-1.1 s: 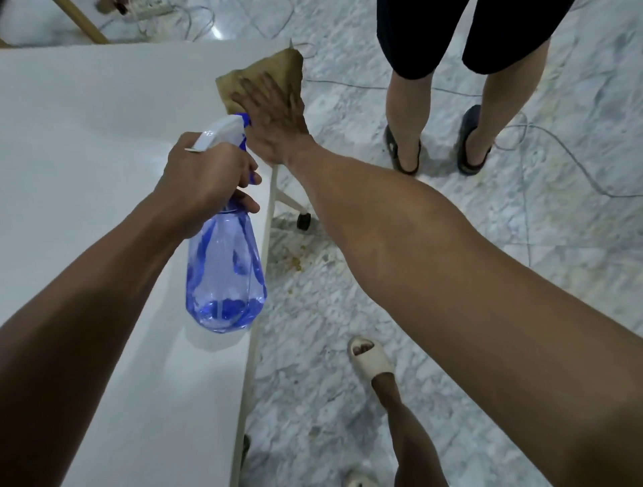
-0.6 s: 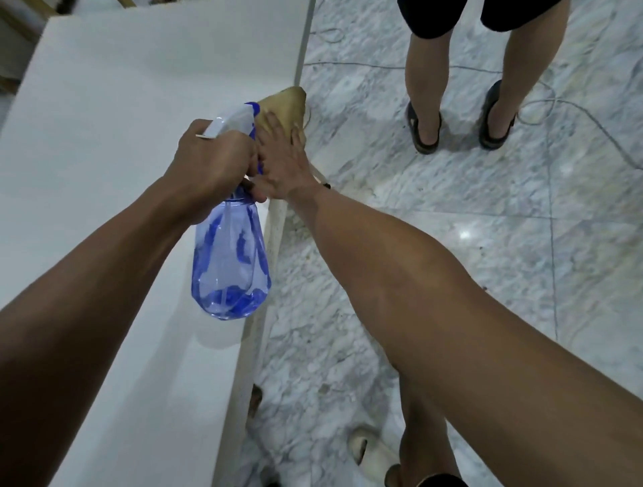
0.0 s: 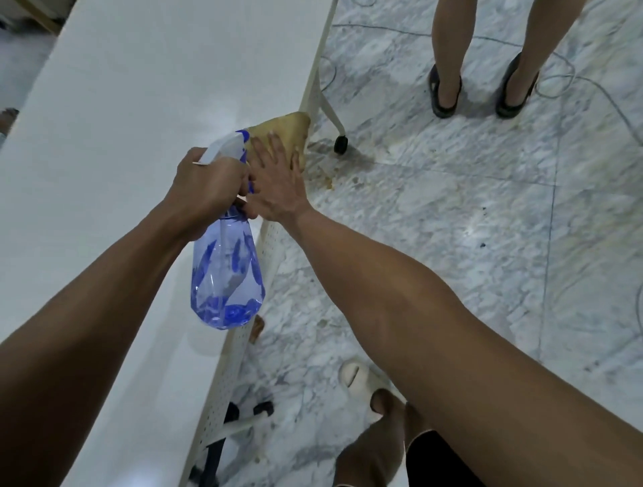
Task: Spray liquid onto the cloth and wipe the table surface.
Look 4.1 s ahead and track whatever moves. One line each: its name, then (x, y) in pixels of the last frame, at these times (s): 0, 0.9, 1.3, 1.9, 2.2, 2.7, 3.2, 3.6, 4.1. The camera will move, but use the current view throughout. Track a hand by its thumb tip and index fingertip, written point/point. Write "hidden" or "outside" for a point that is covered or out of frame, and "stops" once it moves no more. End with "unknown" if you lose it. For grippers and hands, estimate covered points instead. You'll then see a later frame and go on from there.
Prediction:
blue spray bottle: (227, 244) (153, 413) outside outside outside outside outside outside outside
tan folded cloth: (279, 143) (235, 245) (204, 338) (156, 486) outside outside outside outside outside
left hand: (233, 188)/(238, 190) (149, 355)/(168, 340) outside/(114, 481) outside outside outside outside outside outside
right hand: (241, 182)/(247, 150) (207, 280)/(212, 250) (172, 375)/(183, 337) outside/(131, 485) outside outside outside outside outside

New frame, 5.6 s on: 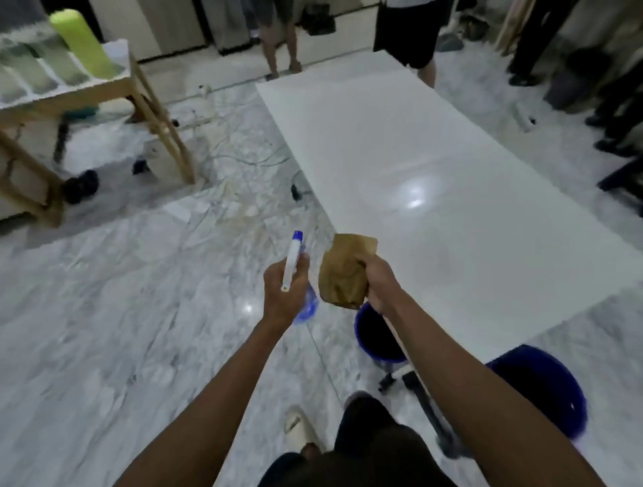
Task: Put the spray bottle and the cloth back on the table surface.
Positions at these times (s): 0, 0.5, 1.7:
blue spray bottle: (300, 284) (371, 235) (414, 221)
tan folded cloth: (346, 270) (417, 269) (434, 290)
left hand: (303, 258)/(305, 277) (382, 217)/(380, 228) (431, 216)/(426, 213)
right hand: (354, 253)/(345, 257) (431, 261)/(426, 265) (410, 285)/(426, 276)

